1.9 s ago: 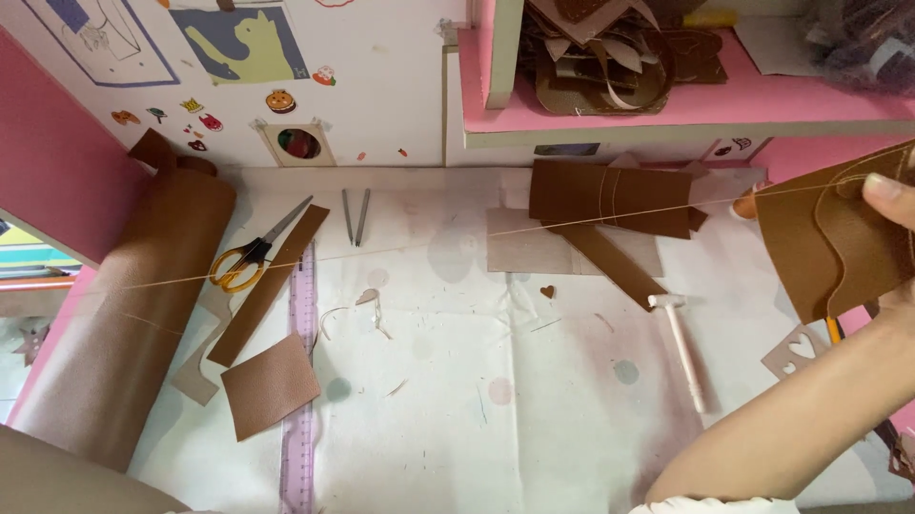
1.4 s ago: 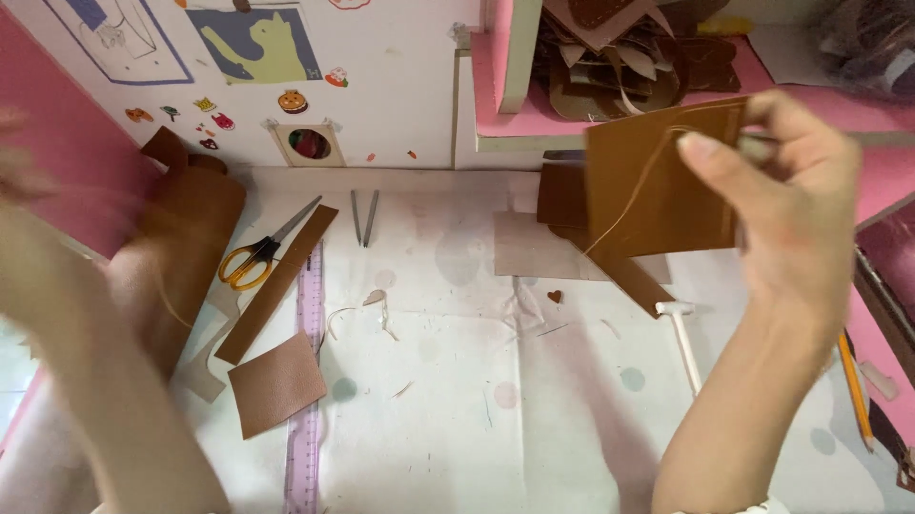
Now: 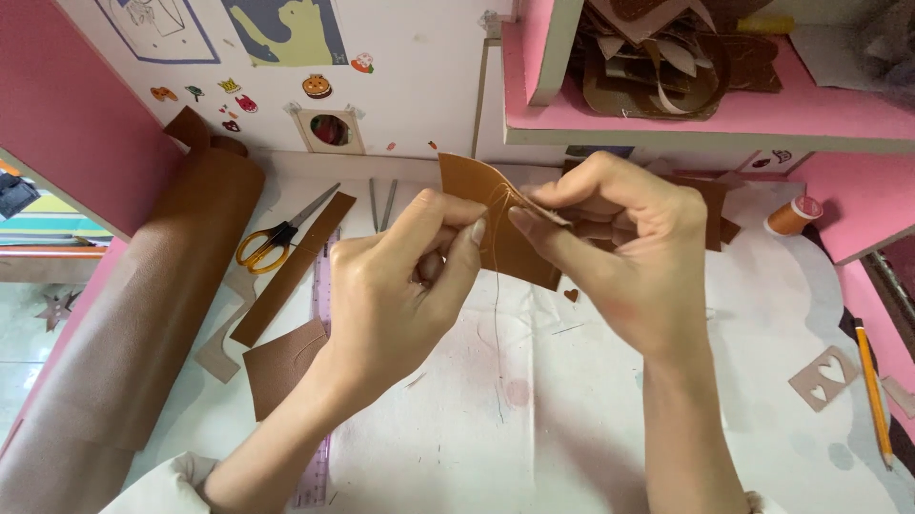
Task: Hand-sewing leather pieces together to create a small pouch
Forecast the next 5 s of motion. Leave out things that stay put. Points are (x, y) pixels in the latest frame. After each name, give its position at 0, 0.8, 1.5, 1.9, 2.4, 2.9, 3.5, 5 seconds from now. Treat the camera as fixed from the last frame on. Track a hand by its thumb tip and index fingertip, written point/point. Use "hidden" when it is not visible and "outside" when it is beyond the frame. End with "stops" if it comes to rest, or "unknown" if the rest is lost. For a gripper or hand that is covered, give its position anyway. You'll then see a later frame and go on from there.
brown leather pouch panel with curved pocket: (503, 221) (471, 253) (607, 208) (849, 174) (516, 247) (508, 244) (519, 222) (567, 258)
sewing needle with tan thread: (489, 216) (244, 132) (71, 73) (240, 127) (468, 200) (386, 149) (379, 136) (498, 213)
left hand: (466, 225)/(474, 235) (449, 197)/(465, 214) (75, 68)/(85, 74) unknown
right hand: (514, 210)/(533, 214) (478, 222)/(483, 208) (629, 173)/(625, 157) (862, 145)/(858, 141) (530, 205)/(530, 197) (528, 199)/(530, 214) (539, 182)/(542, 194) (519, 197)/(504, 208)

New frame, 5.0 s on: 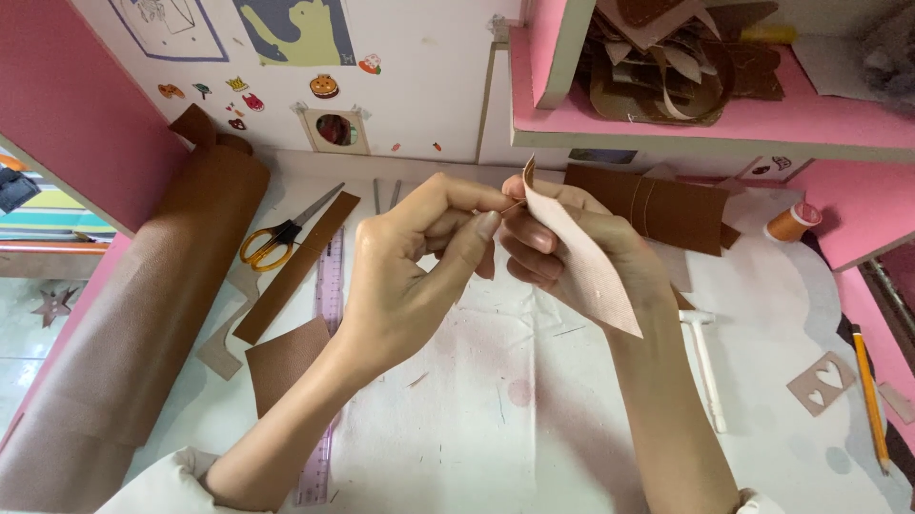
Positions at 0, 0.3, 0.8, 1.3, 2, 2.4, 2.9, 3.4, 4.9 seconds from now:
brown leather pouch panel with curved pocket: (575, 254) (574, 253) (575, 252) (588, 251) (547, 241) (529, 252) (523, 253) (519, 263) (513, 265)
left hand: (488, 221)/(503, 216) (486, 220)/(500, 222) (483, 222)/(504, 219) (492, 222)/(504, 219) (482, 218)/(500, 216) (466, 199)/(498, 215) (478, 205)/(497, 220) (480, 207)/(496, 226) (472, 204)/(475, 230)
right hand: (529, 194)/(514, 205) (527, 202)/(511, 203) (526, 193)/(512, 204) (535, 186)/(518, 205) (526, 201)/(515, 213) (529, 201)/(514, 203) (525, 201)/(512, 209) (519, 210)/(501, 211) (512, 214)/(495, 209)

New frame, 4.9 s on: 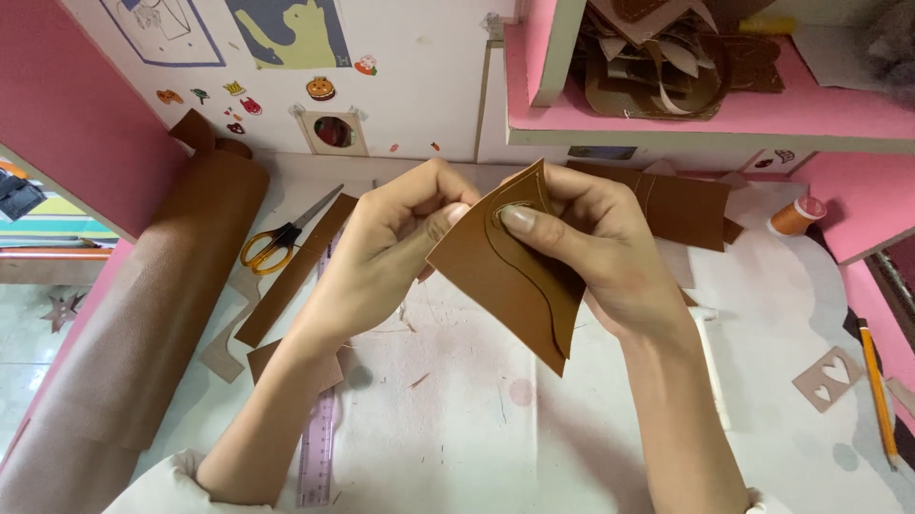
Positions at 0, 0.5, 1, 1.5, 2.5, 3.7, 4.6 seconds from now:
brown leather pouch panel with curved pocket: (510, 266) (517, 263) (498, 266) (504, 263) (504, 261) (485, 244) (518, 203)
left hand: (467, 205)/(471, 231) (467, 209)/(459, 230) (469, 212)/(469, 228) (467, 212)/(479, 225) (467, 218)/(479, 229) (418, 163)/(443, 168) (420, 200)/(429, 212)
right hand: (507, 214)/(491, 209) (509, 215)/(489, 208) (492, 219)/(489, 217) (500, 213)/(494, 209) (501, 210)/(501, 211) (497, 201)/(518, 213) (529, 163)/(537, 155)

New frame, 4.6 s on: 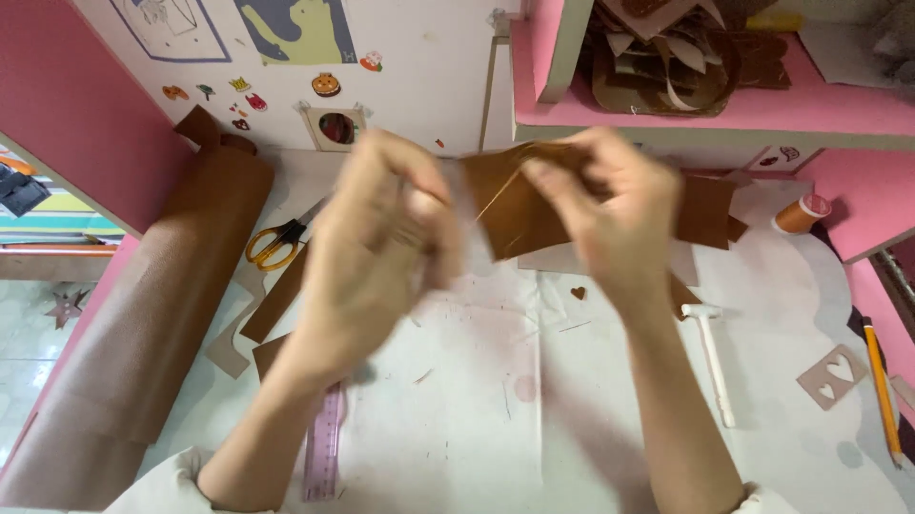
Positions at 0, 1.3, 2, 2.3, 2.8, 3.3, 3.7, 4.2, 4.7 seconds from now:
brown leather pouch panel with curved pocket: (522, 200) (495, 194) (516, 194) (499, 194) (494, 201) (464, 198) (481, 205) (453, 231) (566, 199)
sewing needle with tan thread: hidden (458, 187) (403, 156) (431, 168) (476, 188) (456, 194) (481, 196) (324, 126) (166, 56)
left hand: (426, 195)/(434, 208) (500, 216)/(490, 219) (406, 172)/(421, 170) (404, 159)/(417, 133) (453, 198)/(459, 212) (443, 199)/(447, 215) (390, 134)/(395, 191) (448, 189)/(450, 203) (182, 75)/(185, 75)
right hand: (533, 160)/(541, 152) (540, 211)/(529, 201) (548, 159)/(552, 141) (532, 166)/(529, 168) (521, 174)/(519, 163) (493, 210)/(484, 178) (516, 174)/(528, 187) (480, 198)/(483, 192) (586, 168)/(575, 163)

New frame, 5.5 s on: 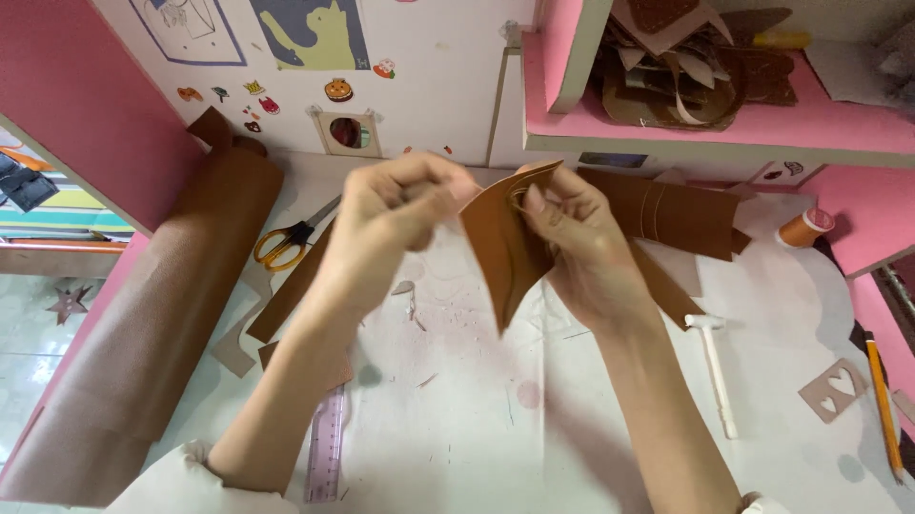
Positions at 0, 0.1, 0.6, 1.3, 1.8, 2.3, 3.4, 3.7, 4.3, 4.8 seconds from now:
brown leather pouch panel with curved pocket: (509, 240) (531, 234) (577, 212) (598, 234) (576, 250) (567, 254) (514, 244) (502, 258) (501, 269) (776, 115)
sewing needle with tan thread: (446, 193) (416, 152) (248, 149) (363, 174) (526, 210) (520, 213) (487, 213) (479, 214) (436, 184) (405, 162)
left hand: (450, 190)/(467, 195) (411, 157)/(419, 162) (268, 148)/(271, 142) (383, 157)/(398, 103) (506, 219)/(526, 207) (495, 214)/(522, 205) (466, 231)/(496, 211) (473, 212)/(478, 204) (490, 211)/(508, 227) (387, 176)/(395, 178)
right hand: (528, 193)/(512, 187) (553, 184)/(534, 167) (603, 179)/(573, 122) (589, 185)/(540, 167) (555, 198)/(507, 190) (561, 205)/(510, 192) (517, 208)/(511, 175) (495, 227)/(492, 188) (494, 230)/(495, 208) (822, 104)/(846, 120)

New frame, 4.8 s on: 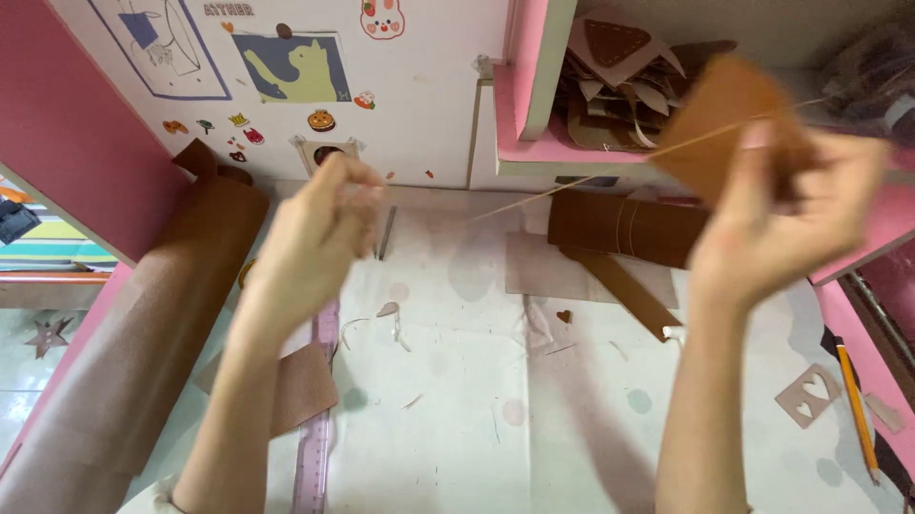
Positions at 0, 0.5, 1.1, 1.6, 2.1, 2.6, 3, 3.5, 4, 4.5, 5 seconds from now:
brown leather pouch panel with curved pocket: (722, 136) (710, 200) (473, 256) (485, 262) (461, 254) (478, 211) (472, 206) (467, 211) (526, 199) (510, 208) (490, 211)
sewing needle with tan thread: (380, 186) (386, 180) (435, 196) (439, 201) (420, 180) (495, 241) (476, 228) (468, 232) (473, 358) (355, 346) (389, 193)
left hand: (363, 200)/(372, 200) (379, 185)/(382, 191) (457, 219)/(464, 226) (474, 225)/(477, 226) (439, 209)/(448, 206) (493, 260)/(488, 246) (478, 246)/(473, 235) (467, 247)/(466, 246) (490, 355)/(487, 346) (375, 349)/(374, 339) (379, 196)/(411, 171)
right hand: (760, 125)/(784, 139) (728, 142)/(700, 135) (485, 216)/(486, 200) (483, 225)/(468, 205) (478, 217)/(466, 201) (498, 199)/(507, 202) (477, 207)/(495, 220) (463, 206)/(480, 208) (538, 178)/(541, 170) (535, 181)/(528, 175) (518, 187)/(519, 193)

